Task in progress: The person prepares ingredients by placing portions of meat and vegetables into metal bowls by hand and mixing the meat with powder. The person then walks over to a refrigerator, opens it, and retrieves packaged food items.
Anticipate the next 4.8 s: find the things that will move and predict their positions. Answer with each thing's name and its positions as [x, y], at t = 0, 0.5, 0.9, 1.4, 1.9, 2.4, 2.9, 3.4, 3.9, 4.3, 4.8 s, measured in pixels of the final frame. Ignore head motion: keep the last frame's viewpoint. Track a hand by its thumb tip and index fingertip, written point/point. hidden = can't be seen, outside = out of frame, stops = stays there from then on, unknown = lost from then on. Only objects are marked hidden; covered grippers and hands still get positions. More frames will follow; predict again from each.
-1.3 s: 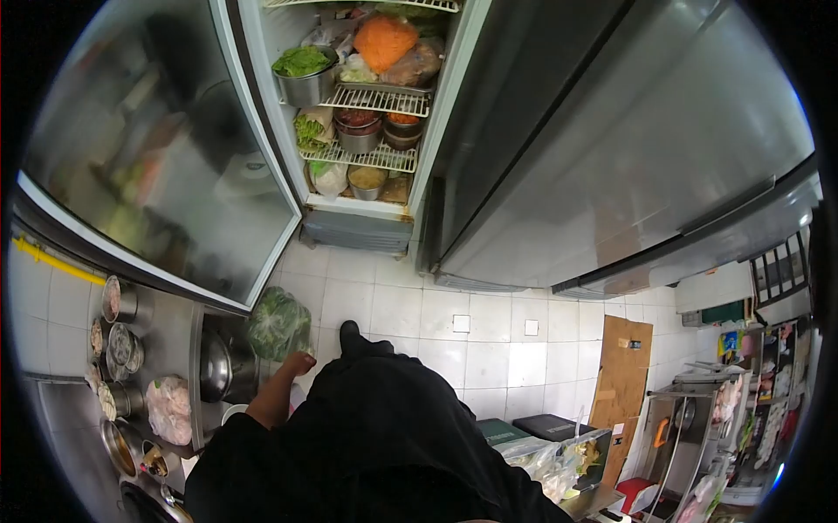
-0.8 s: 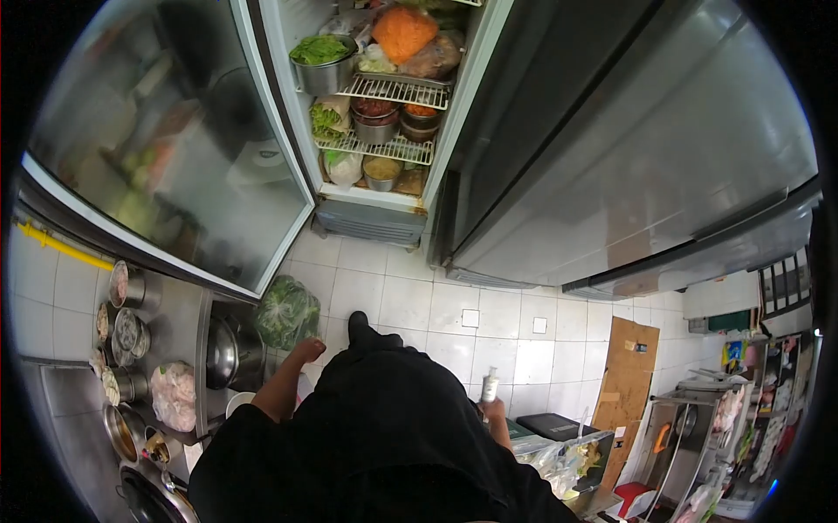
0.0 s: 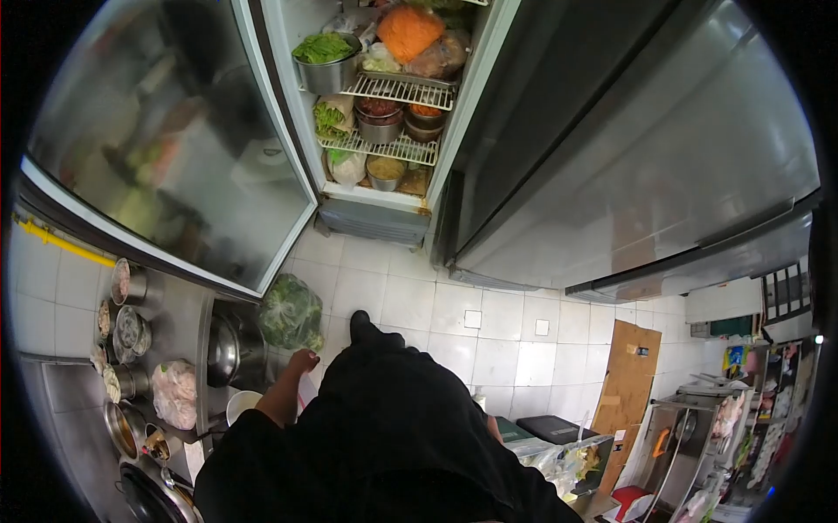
white squeeze tube with blue label: [481, 404] [487, 390] [419, 404] [429, 404] [417, 389] [421, 379] [417, 379] [417, 381] [425, 373] [427, 369] [436, 376]
shallow metal bowl of red meat: [378, 107] [378, 107] [379, 108] [393, 116] [373, 108] stops
left hand: [320, 359]/[314, 357] [364, 191]/[365, 177] [373, 132]/[367, 128] [386, 119]/[387, 109] [369, 86]/[370, 79] [370, 86]/[371, 80] [392, 86]/[392, 80] [408, 83]/[408, 79] [418, 77]/[421, 78] [418, 74]/[425, 75] [409, 81]/[420, 79]
right hand: [472, 416]/[480, 414] [466, 398]/[473, 399] [402, 406]/[409, 406] [410, 405]/[417, 406] [402, 392]/[410, 393] [405, 384]/[414, 384] [402, 384]/[411, 384] [403, 387]/[411, 386] [409, 378]/[417, 378] [411, 372]/[420, 373] [419, 377]/[427, 378]

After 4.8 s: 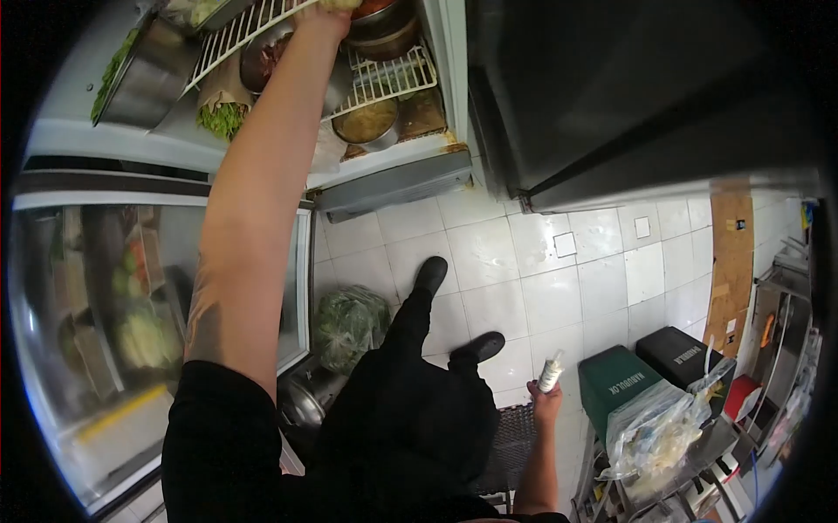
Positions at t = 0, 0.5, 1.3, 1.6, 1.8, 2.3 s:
white squeeze tube with blue label: [550, 375] [550, 385] [674, 457] [682, 449] [721, 420] [778, 411]
plastic bag of pale yellow food: [340, 4] [370, 107] [655, 447] [683, 432] [726, 398] [779, 385]
glass refrigerator door: [157, 314] [157, 314] [131, 304] [185, 320] [185, 320] hidden
left hand: outside [314, 121]/[348, 88] [192, 414]/[183, 411] [296, 398]/[294, 388] [565, 349]/[565, 340] [782, 366]/[770, 377]
right hand: [530, 384]/[540, 381] [513, 395]/[527, 369] [661, 467]/[662, 437] [683, 451]/[685, 425] [721, 417]/[720, 407] [781, 409]/[779, 401]

